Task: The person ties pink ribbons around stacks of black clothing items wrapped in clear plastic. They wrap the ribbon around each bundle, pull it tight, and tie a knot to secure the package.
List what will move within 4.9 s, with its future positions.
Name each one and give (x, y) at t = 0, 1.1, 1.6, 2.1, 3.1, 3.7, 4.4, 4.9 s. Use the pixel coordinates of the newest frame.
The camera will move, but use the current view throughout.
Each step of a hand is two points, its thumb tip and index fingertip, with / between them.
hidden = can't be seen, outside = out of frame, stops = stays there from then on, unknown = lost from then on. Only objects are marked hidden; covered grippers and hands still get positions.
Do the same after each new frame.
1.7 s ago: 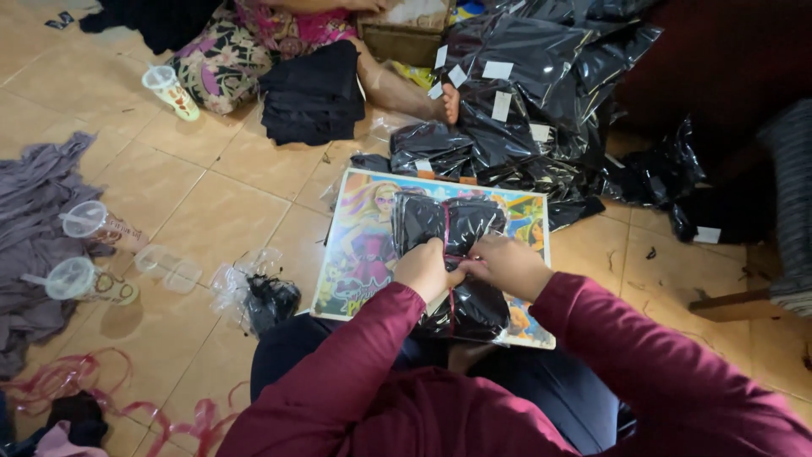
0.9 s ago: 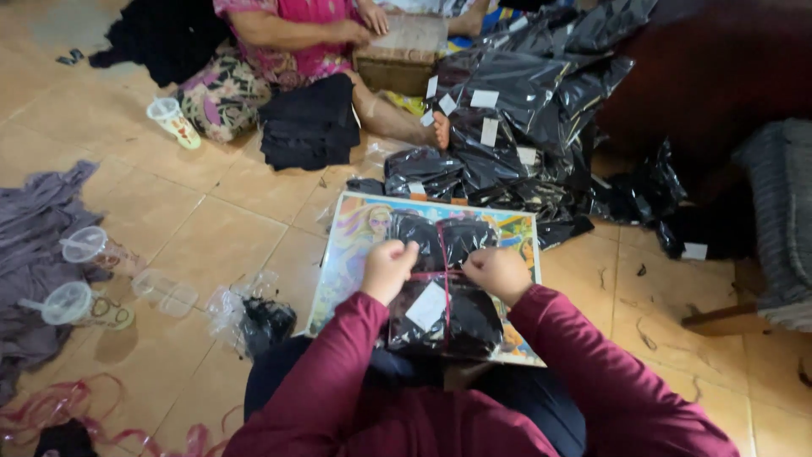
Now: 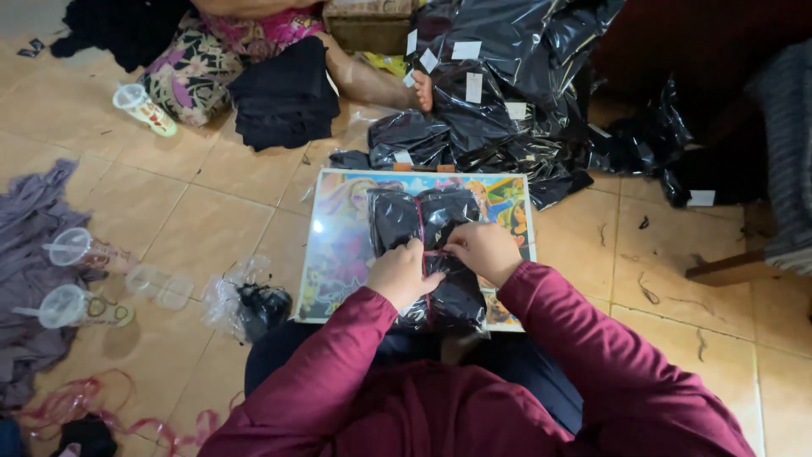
left hand: (442, 280)/(415, 261) (439, 278)/(441, 270) (442, 278)/(442, 273) (445, 277)/(443, 272) (444, 274)/(442, 268) (392, 248)/(408, 240) (399, 256)/(401, 254) (404, 253)/(397, 256)
right hand: (448, 246)/(449, 247) (453, 255)/(455, 258) (444, 258)/(451, 258) (450, 267)/(455, 259) (459, 252)/(453, 263) (454, 248)/(459, 268) stops

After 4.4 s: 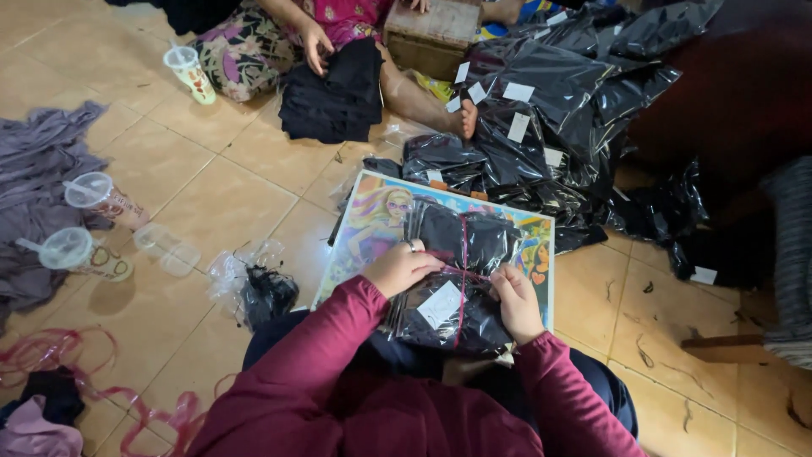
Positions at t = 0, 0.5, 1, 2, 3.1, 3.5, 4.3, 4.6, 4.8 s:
left hand: (437, 269)/(439, 268) (440, 268)/(431, 270) (433, 268)/(430, 270) (426, 261)/(431, 259) (434, 264)/(432, 262) (432, 263)/(428, 266) (423, 233)/(419, 246) (433, 269)/(439, 257) (432, 268)/(436, 267)
right hand: (495, 271)/(497, 292) (492, 271)/(494, 290) (485, 274)/(489, 293) (487, 272)/(489, 289) (489, 273)/(490, 291) (489, 273)/(490, 292) (528, 265)/(545, 280) (521, 264)/(529, 277) (497, 271)/(503, 282)

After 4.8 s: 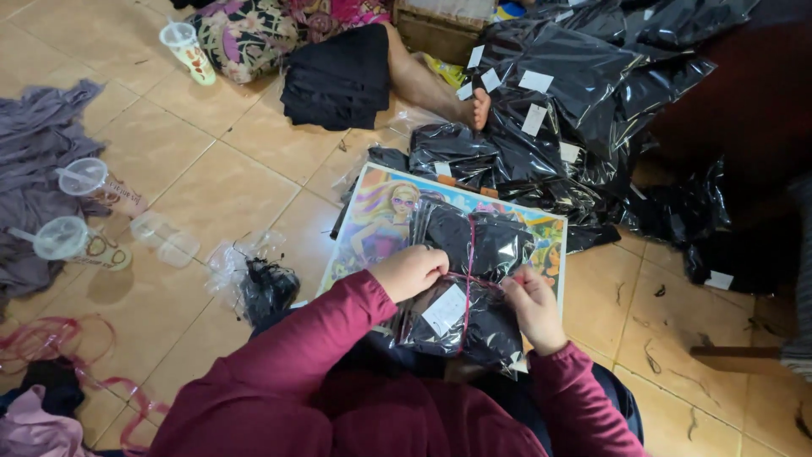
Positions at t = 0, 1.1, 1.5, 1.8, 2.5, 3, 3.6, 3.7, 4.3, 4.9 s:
pink tying ribbon: (469, 278) (470, 274) (462, 267) (459, 269) stops
right hand: (506, 280)/(511, 292) (483, 278)/(494, 271) (471, 280)/(462, 266) (474, 287)/(456, 270) (471, 286)/(452, 272) (468, 288)/(449, 275) (463, 280)/(448, 275) (459, 279)/(450, 276) (455, 273)/(452, 274) (455, 262)/(447, 266)

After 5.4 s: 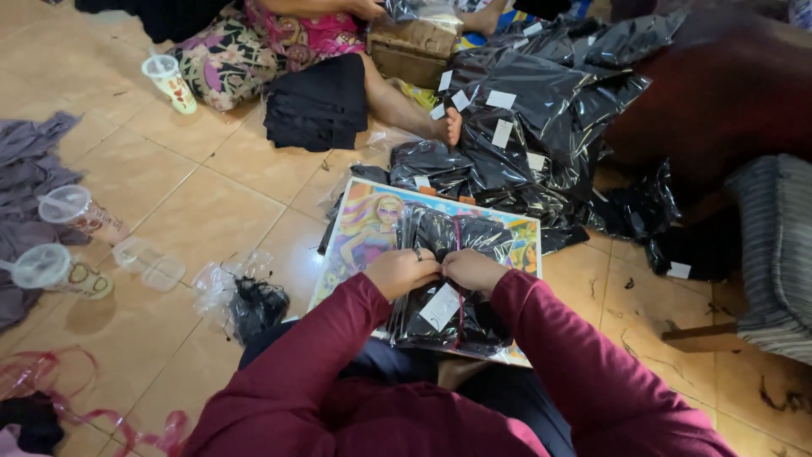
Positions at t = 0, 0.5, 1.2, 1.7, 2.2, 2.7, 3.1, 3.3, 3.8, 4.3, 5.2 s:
plastic-wrapped bundle of black clothing: (454, 279) (458, 279) (452, 283) (451, 287) (456, 294) (452, 314) (457, 292) (457, 284) (454, 272) stops
pink tying ribbon: (445, 268) (450, 265) (449, 273) (452, 276) (455, 280) (455, 300) (448, 272) (464, 272) (452, 260) (445, 264) (442, 269)
left hand: (438, 278)/(436, 271) (447, 272)/(438, 272) (434, 272)/(426, 272) (436, 268)/(421, 275) (369, 323)/(349, 333) (432, 320)/(404, 283) (408, 259)/(406, 214) (505, 301)/(507, 236) (509, 334)/(503, 241) (512, 323)/(507, 237) (508, 299)/(512, 301)
right hand: (440, 271)/(437, 272) (445, 270)/(445, 276) (466, 281)/(443, 260) (484, 289)/(476, 278) (495, 311)/(494, 287) (461, 383)/(466, 331) (550, 276)/(537, 271) (518, 266)/(509, 254) (507, 262)/(492, 264) (509, 268)/(503, 283) (508, 287)/(504, 286)

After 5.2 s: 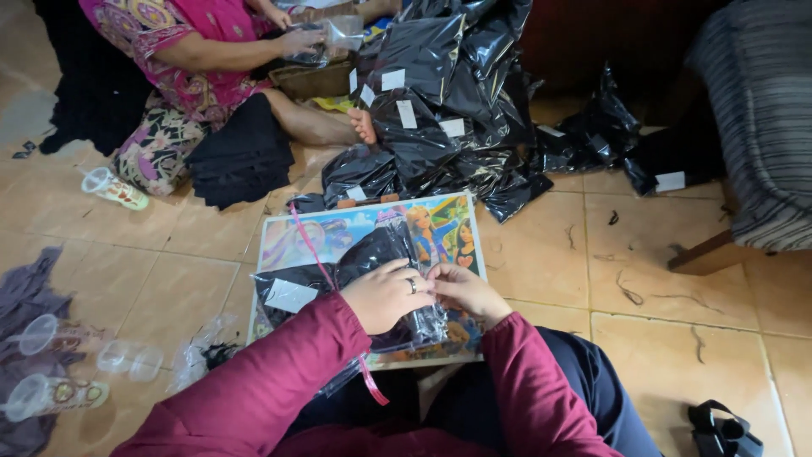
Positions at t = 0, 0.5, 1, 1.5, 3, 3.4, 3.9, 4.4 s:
plastic-wrapped bundle of black clothing: (353, 294) (358, 298) (355, 304) (362, 314) (388, 336) (394, 332) (392, 341) (395, 286)
pink tying ribbon: (340, 292) (343, 295) (338, 297) (351, 304) (385, 317) (391, 310) (390, 326) (389, 267)
left hand: (417, 302)/(426, 301) (420, 303)/(425, 310) (423, 302)/(429, 307) (329, 262)/(351, 244) (330, 258)/(328, 255) (319, 244)/(329, 259) (284, 309)/(283, 286) (305, 288)/(335, 280)
right hand: (426, 285)/(426, 284) (415, 297)/(426, 292) (416, 300)/(407, 283) (422, 308)/(425, 310) (344, 271)/(376, 272) (362, 250)/(376, 268) (403, 278)/(410, 252) (404, 282)/(403, 265)

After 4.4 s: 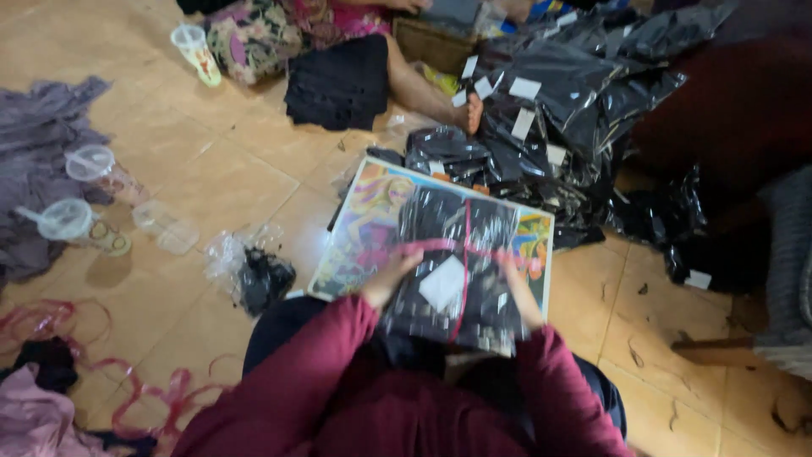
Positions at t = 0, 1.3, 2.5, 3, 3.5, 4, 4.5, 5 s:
plastic-wrapped bundle of black clothing: (458, 267) (466, 245) stops
pink tying ribbon: (466, 249) (468, 231) stops
left hand: (447, 239)/(449, 242) (405, 250)/(370, 195) (448, 151)/(456, 130) (439, 153)/(444, 134) (414, 159)/(420, 140) (405, 160)/(412, 142) stops
right hand: (506, 269)/(496, 254) (534, 277)/(537, 251) (521, 154)/(499, 138) (540, 167)/(512, 142) (498, 157)/(495, 146) (466, 194)/(471, 190) (480, 188)/(480, 180) (554, 178)/(531, 157)

